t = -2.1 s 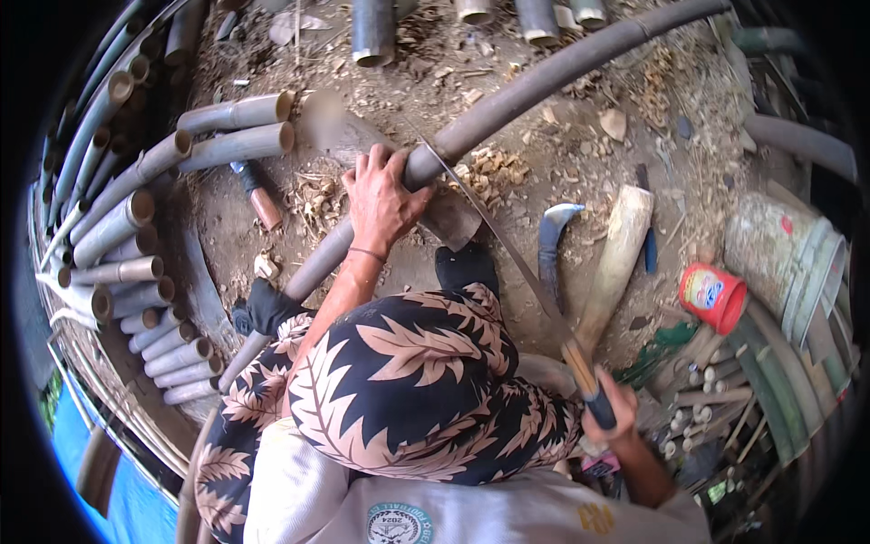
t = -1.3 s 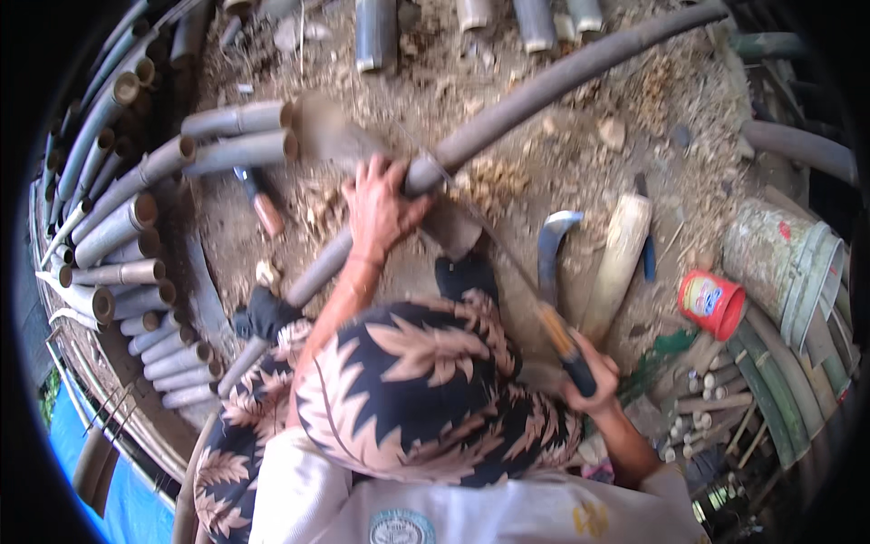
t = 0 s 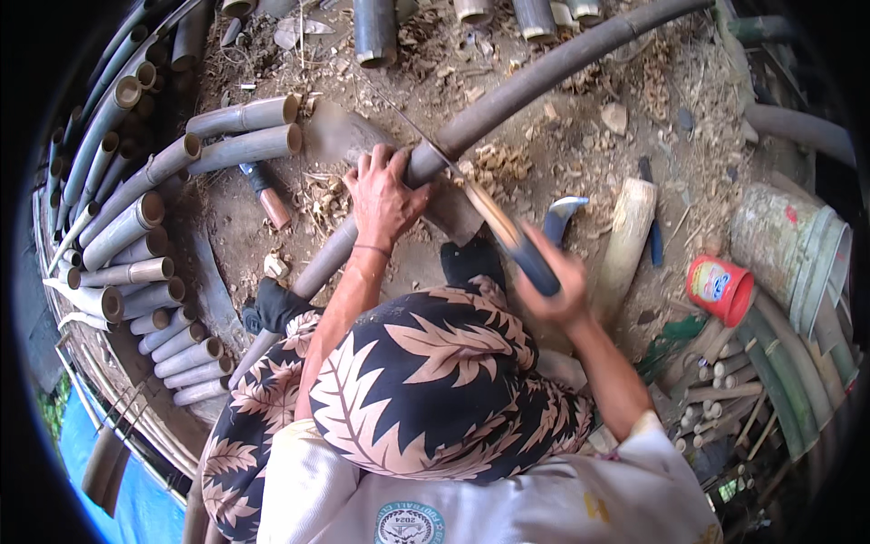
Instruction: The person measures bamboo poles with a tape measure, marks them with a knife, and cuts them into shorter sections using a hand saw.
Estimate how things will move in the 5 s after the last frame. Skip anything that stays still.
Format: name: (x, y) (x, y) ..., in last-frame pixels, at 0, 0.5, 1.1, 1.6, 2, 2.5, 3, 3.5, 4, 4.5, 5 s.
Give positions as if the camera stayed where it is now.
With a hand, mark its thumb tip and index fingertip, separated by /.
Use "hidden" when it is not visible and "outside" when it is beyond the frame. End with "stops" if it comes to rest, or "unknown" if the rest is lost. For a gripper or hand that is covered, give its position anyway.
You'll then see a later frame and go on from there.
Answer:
hand saw with wooden and black handle: (462, 181) (472, 189) (510, 236) (499, 228) (465, 136) outside (498, 2) stops
long gray-brown bamboo pole: (411, 173) (411, 174) (406, 178) (409, 180) (345, 254) (339, 262) stops
black tape measure with green tape: (253, 318) (253, 318) (253, 318) (253, 318) (253, 318) (242, 316) (231, 315) (348, 298) (404, 313) (370, 255) (428, 183)
left hand: (428, 187)/(411, 152) (429, 188)/(411, 154) (427, 190)/(408, 155) (429, 194)/(411, 159) (438, 192)/(412, 159) (262, 284)/(231, 295) (219, 297)/(245, 284) (348, 296)/(371, 280) (378, 307)/(372, 300) (248, 369)/(253, 363) (259, 354)/(264, 354)
right hand: (525, 273)/(527, 226) (533, 271)/(533, 222) (578, 334)/(580, 292) (569, 324)/(572, 282) (541, 235)/(547, 180) (578, 96)/(551, 50) (293, 341)/(235, 266) (352, 287)/(345, 266) (429, 309)/(395, 267) (490, 168)/(462, 148) (479, 172)/(439, 121)

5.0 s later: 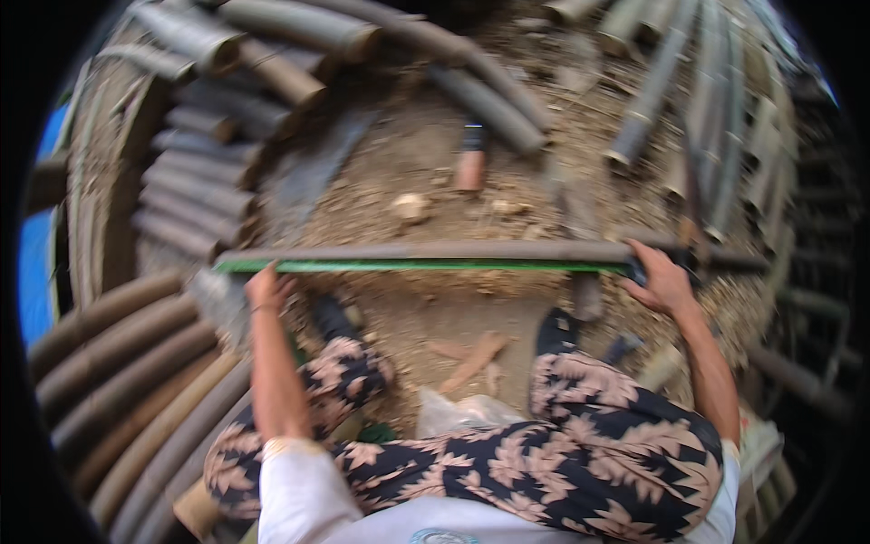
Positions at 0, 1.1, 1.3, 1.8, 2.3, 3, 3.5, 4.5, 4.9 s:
hand saw with wooden and black handle: (691, 204) (691, 204) (691, 204) (691, 198) (733, 267) (721, 308) stops
long gray-brown bamboo pole: (442, 252) (442, 252) (442, 252) (442, 252) (442, 252) (410, 270) (526, 8) (428, 248) (370, 253)
dark brown bamboo pole section: (714, 258) (714, 258) (714, 258) (714, 258) (714, 258) (714, 258) (704, 259) (698, 162) (379, 227)
black tape measure with green tape: (639, 272) (602, 329) (586, 345) hidden hidden hidden (588, 356) stops
left hand: (276, 259)/(275, 263) (310, 226)/(314, 230) (503, 274)/(500, 289) (782, 492)/(784, 457) (782, 465)/(790, 434) (397, 279)/(407, 258) (453, 135)/(437, 68) (366, 236)/(376, 256) (185, 246)/(209, 244)
right hand: (628, 284)/(631, 238) (587, 339)/(593, 311) (572, 350)/(581, 325) (662, 267)/(688, 260) (682, 295)/(686, 306) (583, 296)/(594, 243) (682, 243)/(695, 257) (673, 340)/(701, 321) (610, 296)/(599, 255)

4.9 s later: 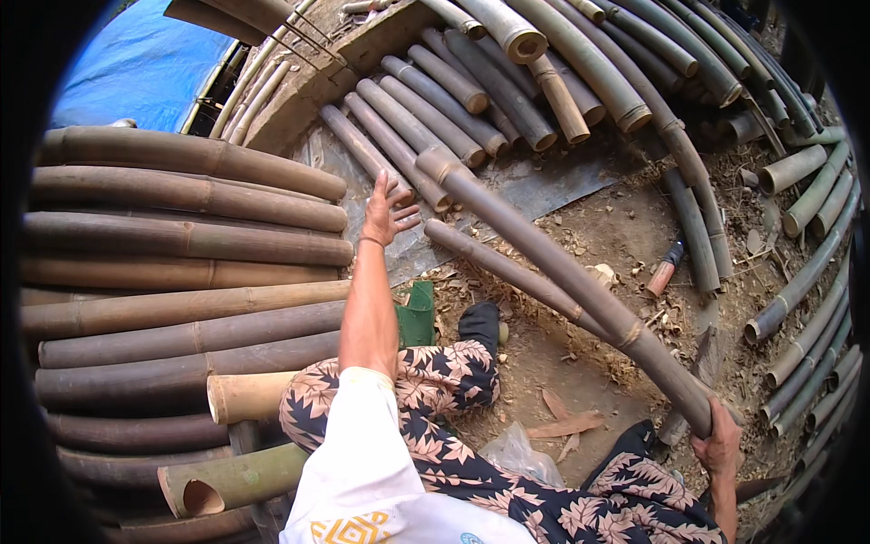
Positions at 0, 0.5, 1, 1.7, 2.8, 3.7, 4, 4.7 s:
hand saw with wooden and black handle: (754, 487) (754, 487) (754, 487) (754, 487) (679, 521) (745, 505) (718, 519) (738, 493)
long gray-brown bamboo pole: (544, 290) hidden hidden (640, 342) (638, 339) (744, 329) (788, 299) (785, 298)
dark brown bamboo pole section: (571, 276) (572, 313) (584, 332) (650, 350) (656, 349) (663, 368) stops
left hand: (386, 172)/(401, 184) (424, 209)/(412, 216) (404, 200)/(397, 205) (639, 368)/(659, 342) (640, 362)/(655, 333) (712, 386)/(734, 383) (752, 307)/(758, 319) (768, 310)/(745, 306)
right hand: (696, 433)/(711, 397) (691, 410)/(699, 371) (678, 397)/(688, 373) (682, 360)/(677, 358) outside outside outside outside

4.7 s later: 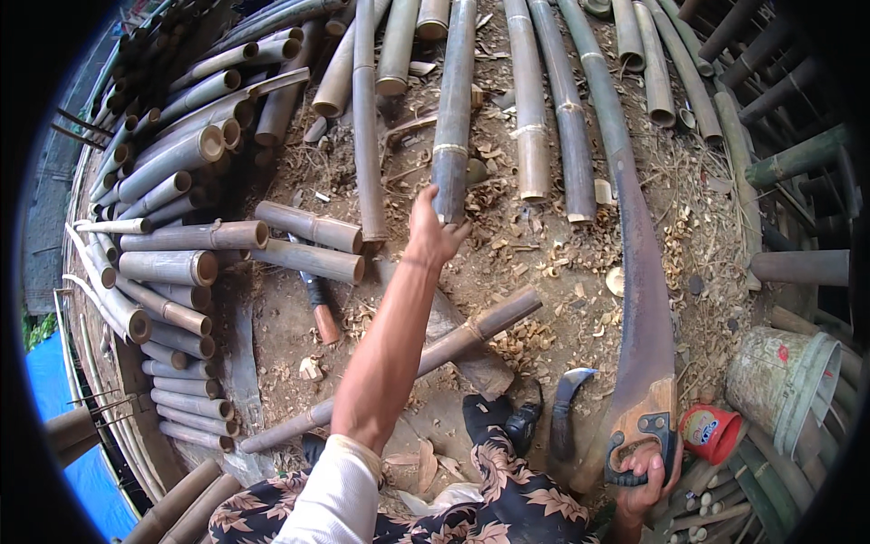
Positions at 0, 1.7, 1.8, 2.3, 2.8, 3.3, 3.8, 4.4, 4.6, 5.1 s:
hand saw with wooden and black handle: (644, 333) (534, 367) (567, 429) (569, 437) (559, 409) (533, 361) (526, 345) (526, 360) (562, 420) (545, 391)
left hand: (435, 184)/(436, 202) (497, 317)/(470, 321) (494, 322)/(469, 321) (479, 330)/(473, 320) (481, 331)/(475, 322) (485, 327)/(475, 318) (484, 332)/(479, 322) (479, 332)/(474, 324) stops
right hand: (657, 459)/(666, 426) (564, 440)/(574, 400) (587, 491)/(600, 459) (591, 502)/(604, 473) (588, 479)/(598, 450) (573, 451)/(581, 415) (561, 430)/(571, 395) (563, 443)/(574, 404) (592, 491)/(601, 459) (586, 477)/(593, 443)

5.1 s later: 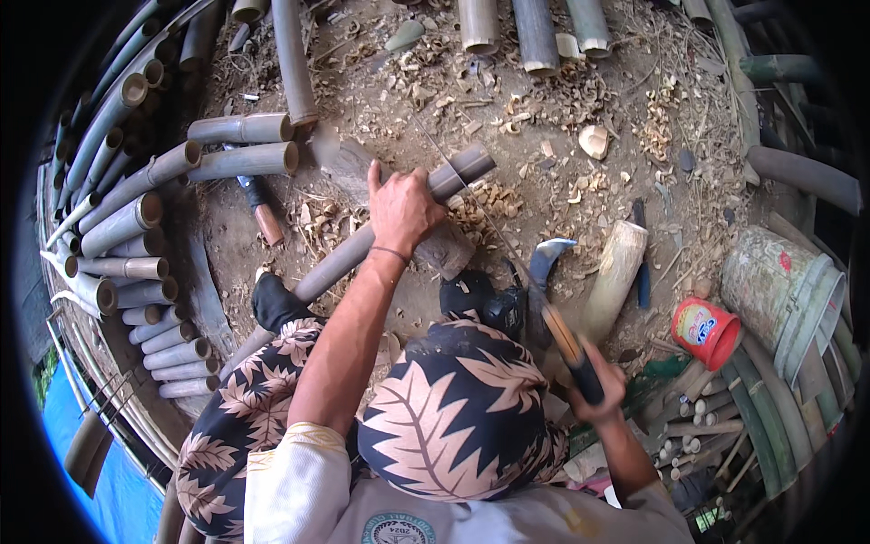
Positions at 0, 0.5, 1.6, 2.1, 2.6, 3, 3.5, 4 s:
hand saw with wooden and black handle: (517, 265) (518, 265) (667, 95) (672, 136) stops
dark brown bamboo pole section: (349, 252) (346, 254) (320, 283) (297, 263) (247, 278) (291, 284) (283, 297) (283, 297)
black tape measure with green tape: (506, 309) (506, 309) hidden hidden (595, 312) (664, 299) (664, 305) hidden
knife with black and copper-colored grip: (261, 209) (261, 209) (261, 209) (261, 209) (261, 209) (261, 209) (251, 203) (223, 280)
left hand: (430, 202)/(421, 191) (433, 205)/(420, 184) (400, 230)/(366, 188) (353, 202)/(353, 213) (269, 232)/(282, 259) (324, 255)/(320, 269) (283, 210)/(267, 224) (311, 291)/(338, 288)
right hand: (570, 373)/(577, 330) (571, 360)/(576, 317) (653, 177)/(677, 153) (502, 332)/(507, 303) (596, 313)/(603, 286) (648, 307)/(681, 286) (557, 306)/(568, 278) (320, 241)/(328, 251)

